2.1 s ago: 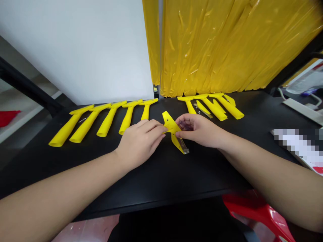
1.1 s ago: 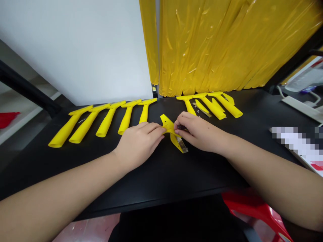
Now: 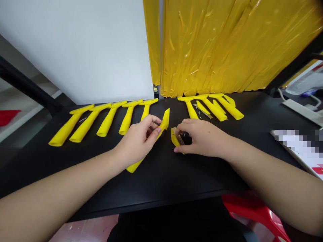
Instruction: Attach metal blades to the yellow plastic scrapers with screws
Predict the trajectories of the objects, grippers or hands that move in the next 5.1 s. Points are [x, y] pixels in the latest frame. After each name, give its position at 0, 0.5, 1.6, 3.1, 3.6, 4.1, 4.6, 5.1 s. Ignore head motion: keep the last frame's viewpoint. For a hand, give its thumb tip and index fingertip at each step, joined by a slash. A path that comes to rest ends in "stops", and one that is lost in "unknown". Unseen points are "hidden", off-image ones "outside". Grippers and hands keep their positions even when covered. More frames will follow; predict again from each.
yellow plastic scraper handle: [150, 141] [150, 143] [149, 148] [158, 145] [160, 144] [161, 145] stops
yellow clamp plate: [175, 139] [176, 132] [199, 130] [180, 131] [179, 128] [178, 115] [177, 114] [176, 112]
metal scraper blade: [180, 140] hidden [210, 138] [190, 142] hidden hidden hidden [180, 121]
small screws and nuts: hidden [180, 141] [180, 141] [180, 141] [178, 133] [175, 125] [173, 118] [173, 118]
left hand: [160, 129]/[161, 124] [159, 129]/[160, 128] [158, 144]/[167, 136] [163, 137]/[168, 133] [160, 135]/[165, 131] [163, 139]/[168, 137] [164, 142]/[166, 143] [163, 142]/[166, 143]
right hand: [176, 148]/[180, 139] [186, 137]/[182, 136] [205, 132]/[196, 124] [215, 144]/[206, 138] [180, 169]/[170, 143] [169, 135]/[168, 122] [179, 126]/[178, 121] [183, 134]/[178, 130]

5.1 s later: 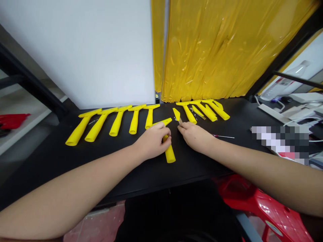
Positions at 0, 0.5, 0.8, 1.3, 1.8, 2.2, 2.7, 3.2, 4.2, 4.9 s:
yellow clamp plate: [177, 114] [178, 112] [177, 111] [177, 111] [177, 110] [177, 108] [178, 108] [177, 108] [183, 115] [184, 115]
metal scraper blade: [180, 122] [181, 121] [181, 121] [180, 119] hidden hidden hidden hidden [179, 113] [179, 113]
right hand: [184, 132]/[179, 130] [186, 126]/[180, 128] [185, 135]/[183, 137] [177, 132]/[180, 129] [174, 125]/[173, 119] [172, 123]/[171, 114] [174, 124]/[175, 117] [173, 117]/[176, 116] [182, 123]/[182, 117] [182, 122]/[181, 116]

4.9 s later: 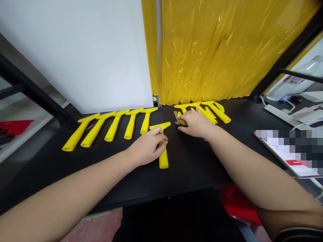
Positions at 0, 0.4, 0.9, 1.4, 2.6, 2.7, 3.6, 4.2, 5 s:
yellow plastic scraper handle: [163, 146] [166, 138] [167, 126] [168, 120] [171, 119] [172, 118] [172, 119] [172, 113] [172, 114]
left hand: [167, 143]/[168, 143] [172, 137]/[169, 136] [171, 124]/[169, 123] [171, 117]/[169, 117] [174, 118]/[174, 116] [174, 118]/[174, 117] [174, 117]/[175, 115] [193, 124]/[193, 116] [192, 128]/[193, 119]
right hand: [179, 126]/[179, 120] [195, 106]/[191, 103] [199, 102]/[196, 101] [203, 98]/[202, 96] [187, 122]/[187, 117] [186, 122]/[187, 117] [192, 113]/[195, 110] [205, 117]/[203, 111] [216, 107]/[216, 104]

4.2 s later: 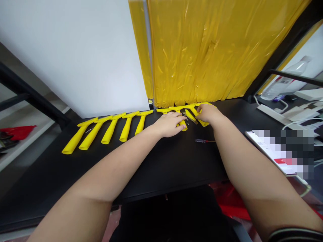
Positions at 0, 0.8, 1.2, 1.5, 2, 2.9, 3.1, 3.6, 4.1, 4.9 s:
yellow scraper with fitted blade: [141, 123] [141, 123] [141, 123] [141, 123] [141, 123] [141, 123] [141, 123] [141, 123] [141, 123] [135, 135]
left hand: [185, 126]/[186, 118] [185, 130]/[186, 121] [184, 130]/[186, 122] [184, 130]/[186, 122] [184, 130]/[187, 123] [185, 129]/[186, 123] [184, 130]/[186, 122] [185, 130]/[187, 122] [183, 125]/[185, 117] [143, 136]/[141, 136]
right hand: [199, 119]/[197, 113] [209, 108]/[210, 105] [208, 116]/[211, 111] [207, 113]/[209, 109] [194, 116]/[198, 113] [208, 112]/[208, 110] [209, 113]/[208, 109] [210, 114]/[207, 109] [208, 112]/[208, 109] [202, 138]/[200, 133]

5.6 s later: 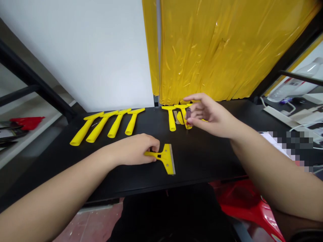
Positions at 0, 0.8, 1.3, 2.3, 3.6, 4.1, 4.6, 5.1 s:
small dark-handled screwdriver: [188, 120] [174, 125] [175, 126] [175, 127] [174, 129] [176, 127] stops
yellow scraper with fitted blade: [154, 155] [159, 147] stops
left hand: [153, 158]/[155, 155] [165, 152]/[164, 150] [166, 152]/[165, 151] [166, 155]/[164, 153] [167, 154]/[162, 153] [167, 154]/[165, 153] [166, 154]/[169, 154] [166, 154]/[170, 154]
right hand: [188, 124]/[185, 106] [175, 127]/[178, 117] [175, 129]/[178, 118] [175, 121]/[176, 119] [177, 111]/[176, 120] [177, 112]/[177, 122] [177, 111]/[178, 122] [177, 112]/[178, 118]

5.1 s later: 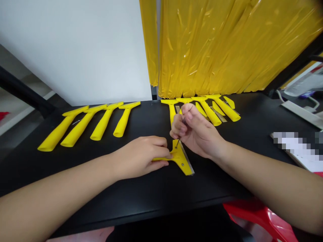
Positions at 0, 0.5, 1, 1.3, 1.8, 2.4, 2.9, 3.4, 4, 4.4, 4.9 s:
small dark-handled screwdriver: [182, 128] [182, 131] [181, 131] [190, 124] [186, 137] [181, 144] [181, 147] [180, 142] [185, 136] stops
yellow scraper with fitted blade: [160, 158] [160, 158] [160, 158] [159, 156] [156, 151] [156, 152] [156, 152] stops
left hand: [167, 163]/[172, 162] [167, 164]/[172, 163] [168, 164]/[173, 162] [167, 161]/[171, 160] [164, 157]/[167, 157] [164, 157]/[170, 157] [164, 156]/[169, 156] [163, 154]/[166, 154] stops
right hand: [186, 109]/[185, 118] [186, 114]/[186, 121] [185, 112]/[183, 124] [200, 94]/[186, 113] [190, 115]/[190, 130] [185, 139]/[186, 138] [186, 140]/[183, 146] [187, 120]/[186, 135] [188, 114]/[186, 131] [192, 121]/[184, 135] [191, 124]/[184, 130]

